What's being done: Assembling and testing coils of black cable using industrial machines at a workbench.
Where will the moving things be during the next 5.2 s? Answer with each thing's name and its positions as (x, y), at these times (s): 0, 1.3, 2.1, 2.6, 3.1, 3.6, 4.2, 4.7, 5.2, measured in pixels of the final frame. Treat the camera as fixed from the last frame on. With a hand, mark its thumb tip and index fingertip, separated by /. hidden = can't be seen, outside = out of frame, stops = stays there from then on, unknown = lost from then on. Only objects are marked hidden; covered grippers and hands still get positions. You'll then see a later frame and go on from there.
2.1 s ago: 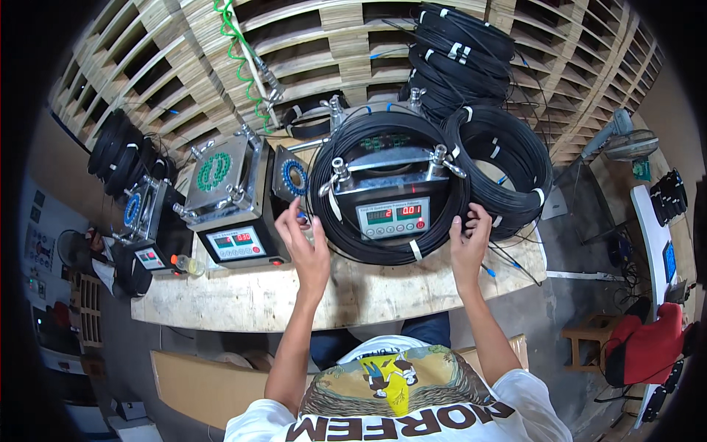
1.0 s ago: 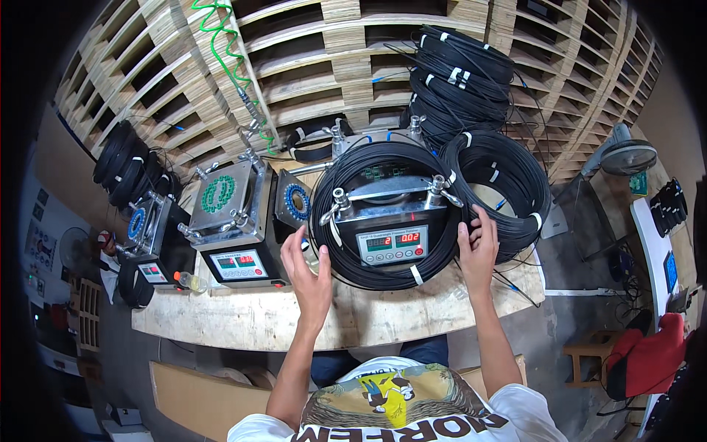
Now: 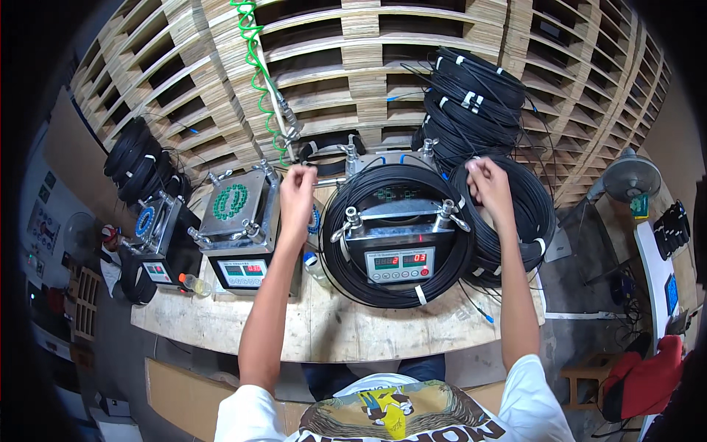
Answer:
left hand: (313, 169)/(315, 175) (329, 167)/(330, 154) (341, 298)/(328, 287) (345, 292)/(355, 284) (319, 233)/(315, 219) (325, 187)/(339, 182) (328, 189)/(344, 183) (332, 182)/(347, 178) (322, 184)/(331, 178)
right hand: (470, 165)/(466, 171) (450, 156)/(448, 152) (478, 228)/(477, 210) (476, 229)/(475, 211) (477, 228)/(473, 212) (456, 181)/(445, 175) (455, 182)/(452, 183) (453, 182)/(451, 182) (467, 185)/(460, 173)

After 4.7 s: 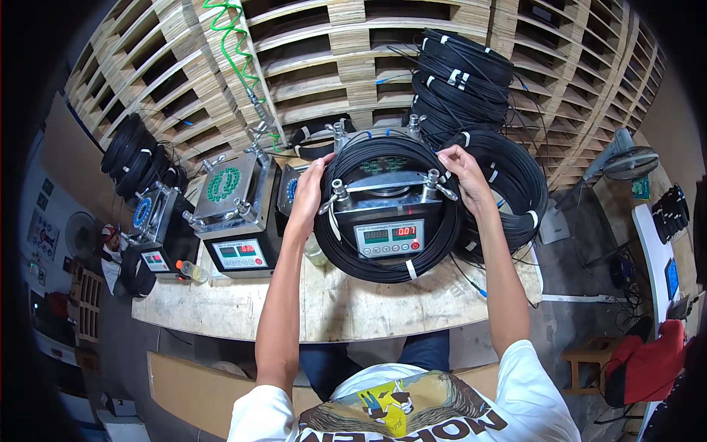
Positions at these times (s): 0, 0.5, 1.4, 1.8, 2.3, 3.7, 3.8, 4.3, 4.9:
left hand: (321, 158)/(335, 156) (311, 161)/(320, 156) (295, 161)/(311, 160) (322, 199)/(318, 204) (327, 203)/(320, 207) (331, 120)/(334, 128) (333, 122)/(335, 129) (344, 141)/(343, 148) (331, 124)/(338, 141)
right hand: (440, 156)/(438, 156) (454, 157)/(447, 147) (463, 145)/(453, 146) (449, 193)/(456, 194) (452, 180)/(458, 192) (421, 115)/(416, 124) (420, 117)/(418, 125) (413, 133)/(416, 142) (432, 115)/(422, 129)

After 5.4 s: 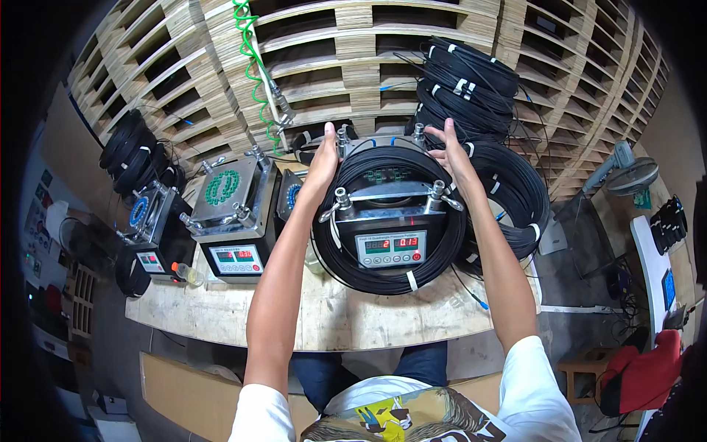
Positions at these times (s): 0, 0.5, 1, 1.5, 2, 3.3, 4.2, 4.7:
left hand: (330, 122)/(331, 134) (336, 120)/(329, 126) (307, 123)/(314, 134) (312, 123)/(316, 136) (320, 123)/(325, 136) (329, 122)/(326, 131) (329, 125)/(320, 133) (329, 123)/(323, 127)
right hand: (452, 119)/(425, 131) (428, 111)/(419, 122) (454, 113)/(440, 122) (451, 113)/(440, 120) (446, 113)/(435, 121) (441, 115)/(430, 127) stops

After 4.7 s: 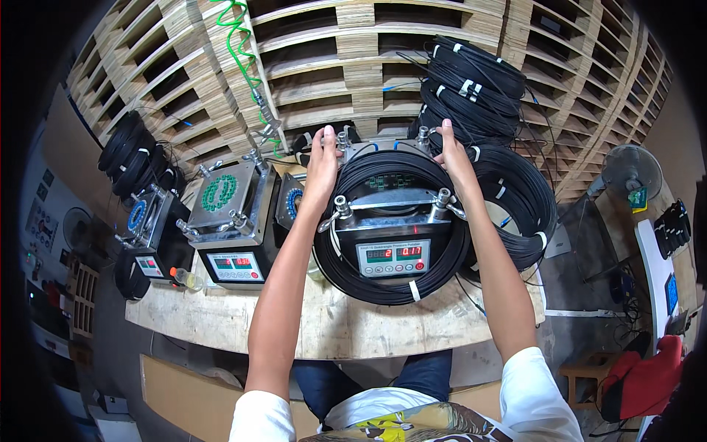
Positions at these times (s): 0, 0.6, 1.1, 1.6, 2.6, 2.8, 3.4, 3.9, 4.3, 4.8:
left hand: (329, 127)/(324, 130) (338, 127)/(323, 125) (324, 127)/(320, 130) (324, 130)/(330, 134) (336, 131)/(329, 127) (341, 132)/(337, 129) (337, 131)/(335, 131) (336, 132)/(330, 133) (343, 132)/(333, 131) (335, 130)/(329, 130)
right hand: (447, 119)/(436, 131) (453, 120)/(441, 128) (459, 119)/(442, 122) (449, 120)/(433, 125) (447, 121)/(434, 119) (441, 122)/(436, 120) (447, 118)/(439, 119) (430, 126)/(436, 120) (429, 127)/(435, 123) (450, 119)/(437, 119)

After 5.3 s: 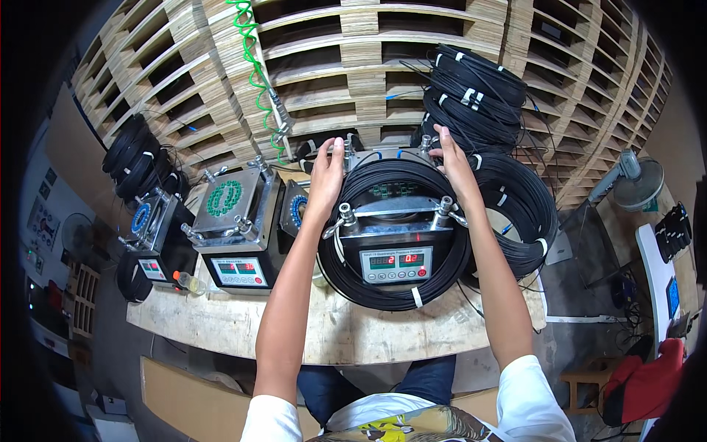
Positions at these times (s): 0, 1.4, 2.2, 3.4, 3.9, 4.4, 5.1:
left hand: (339, 140)/(333, 142) (337, 139)/(338, 142) (340, 142)/(332, 140) (324, 135)/(338, 136) (321, 137)/(330, 136) (311, 139)/(327, 145) (315, 139)/(335, 146)
right hand: (446, 128)/(435, 128) (447, 127)/(436, 130) (444, 128)/(435, 129) (451, 128)/(439, 125) (456, 130)/(449, 133) (455, 129)/(437, 134) (455, 129)/(435, 135)

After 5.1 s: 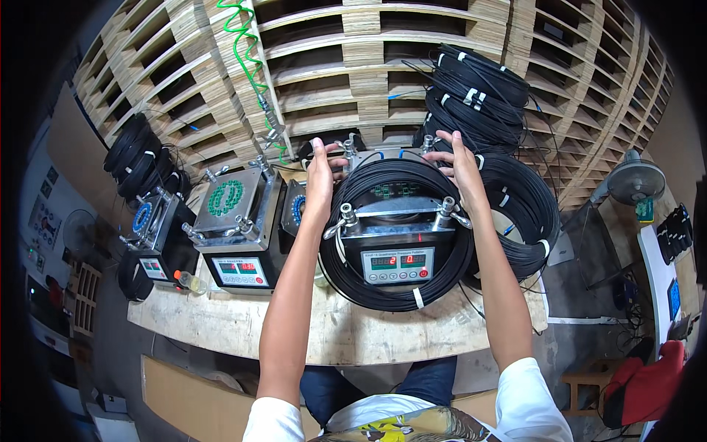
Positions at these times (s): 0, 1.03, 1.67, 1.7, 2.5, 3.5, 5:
left hand: (317, 138)/(338, 146) (325, 138)/(341, 141) (332, 138)/(342, 143) (334, 138)/(344, 142) (342, 140)/(352, 144) (344, 143)/(353, 147) (352, 152)/(355, 153)
right hand: (458, 130)/(438, 135) (457, 132)/(441, 136) (454, 132)/(437, 138) (454, 133)/(438, 138) (462, 131)/(446, 136) (455, 131)/(439, 135) (434, 131)/(434, 147)

